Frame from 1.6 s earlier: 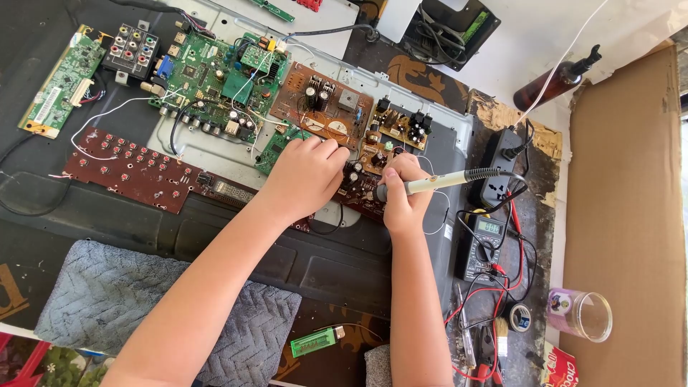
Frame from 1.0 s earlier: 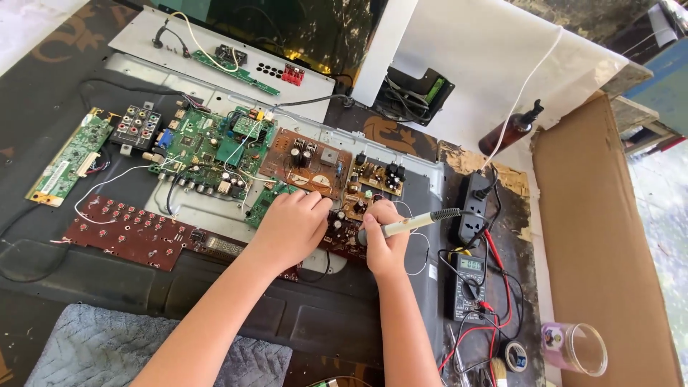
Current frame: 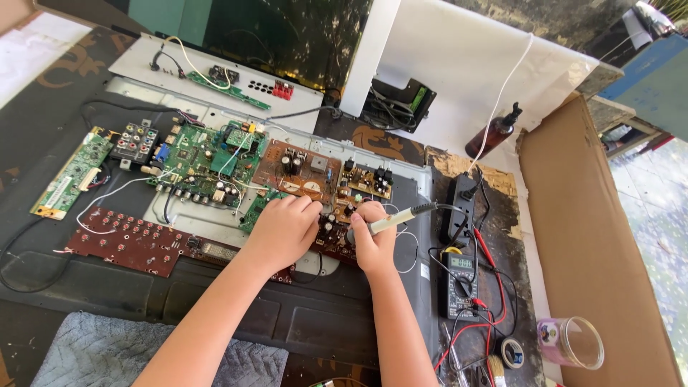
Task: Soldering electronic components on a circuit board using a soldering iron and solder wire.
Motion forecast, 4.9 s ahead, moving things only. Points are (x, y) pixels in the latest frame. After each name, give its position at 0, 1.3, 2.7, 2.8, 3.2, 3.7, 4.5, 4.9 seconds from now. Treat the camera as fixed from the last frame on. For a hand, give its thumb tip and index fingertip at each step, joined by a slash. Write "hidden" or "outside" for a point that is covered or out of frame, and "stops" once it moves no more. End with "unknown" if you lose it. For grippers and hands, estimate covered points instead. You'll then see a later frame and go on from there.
white-handled soldering iron: (385, 224) (386, 223) (386, 223) (386, 223) (385, 223) (388, 223) (351, 244) (352, 246)
left hand: (315, 219)/(315, 218) (315, 218)/(315, 217) (315, 218)/(315, 218) (315, 218)/(316, 217) (315, 218)/(316, 218) (315, 216)/(315, 217) (295, 196)/(306, 203) (293, 195)/(305, 204)
right hand: (357, 213)/(354, 233) (359, 213)/(355, 233) (359, 212)/(353, 233) (359, 211)/(352, 233) (359, 211)/(353, 233) (359, 211)/(352, 231) (319, 231)/(315, 251) (322, 229)/(316, 249)

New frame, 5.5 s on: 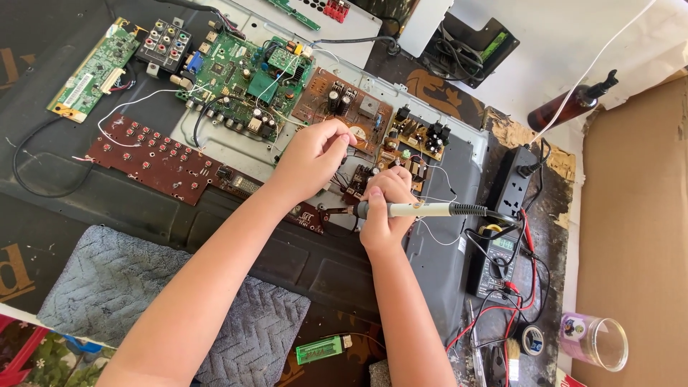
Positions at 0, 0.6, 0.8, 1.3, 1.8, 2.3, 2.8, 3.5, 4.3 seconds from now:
left hand: (343, 141)/(354, 152) (343, 142)/(352, 155) (343, 143)/(353, 156) (344, 143)/(351, 155) (343, 142)/(354, 153) (339, 144)/(351, 152) (337, 137)/(350, 143) (314, 124)/(332, 129) (290, 156)/(297, 141)

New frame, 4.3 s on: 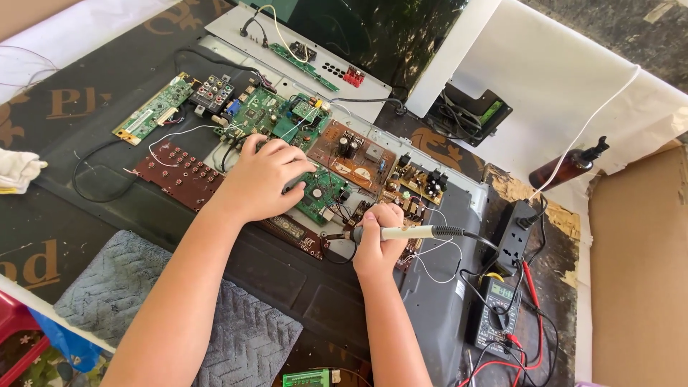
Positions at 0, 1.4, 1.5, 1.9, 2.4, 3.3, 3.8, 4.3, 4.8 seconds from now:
left hand: (301, 183)/(309, 172) (313, 181)/(311, 176) (311, 178)/(310, 177) stops

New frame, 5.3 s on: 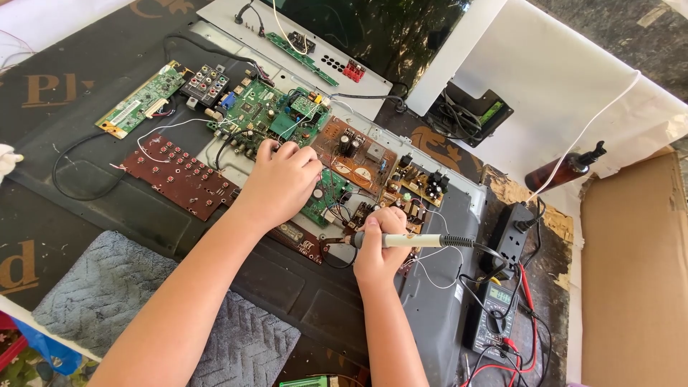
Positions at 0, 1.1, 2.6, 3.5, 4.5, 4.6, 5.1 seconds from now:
white-handled soldering iron: (398, 240) (399, 239) (399, 241) (399, 240) (410, 212) (408, 204) (417, 150)
left hand: (312, 172)/(311, 175) (313, 175)/(314, 175) (299, 172)/(313, 176) (302, 171)/(313, 175) (294, 161)/(303, 158) (299, 162)/(316, 153) (305, 175)/(323, 161)
right hand: (372, 218)/(363, 239) (375, 218)/(365, 238) (375, 219)/(365, 239) (374, 219)/(365, 239) (365, 186)/(371, 188) (368, 180)/(374, 180) (393, 127)/(387, 146)

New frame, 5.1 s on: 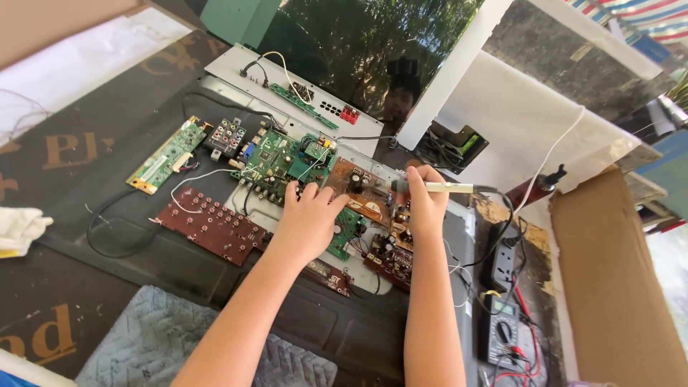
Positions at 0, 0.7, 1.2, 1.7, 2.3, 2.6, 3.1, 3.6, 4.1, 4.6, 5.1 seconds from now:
white-handled soldering iron: (432, 187) (417, 190) (412, 193) (405, 198) (403, 202) (403, 205) (401, 208) (407, 203) stops
right hand: (408, 168)/(404, 185) (391, 174)/(395, 192) (389, 175)/(395, 194) (383, 178)/(391, 194) (383, 180)/(389, 197) (384, 182)/(390, 199) (384, 186)/(390, 201) (390, 185)/(394, 198) stops

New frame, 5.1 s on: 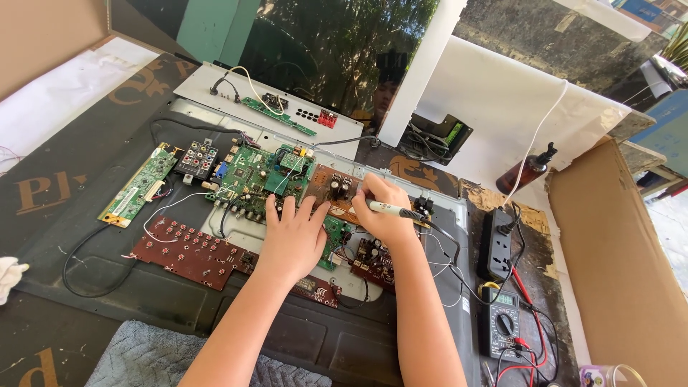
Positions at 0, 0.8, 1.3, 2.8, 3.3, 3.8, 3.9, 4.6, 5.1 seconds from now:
white-handled soldering iron: (381, 206) (381, 208) (382, 208) (379, 209) (378, 210) (378, 210) (378, 209) (397, 177) (408, 175)
right hand: (361, 192)/(368, 202) (362, 191)/(367, 203) (361, 191)/(367, 202) (361, 191)/(366, 204) (359, 192)/(365, 204) (359, 192)/(365, 204) (359, 192)/(365, 203) (363, 169)/(370, 173) (377, 168)/(381, 172)

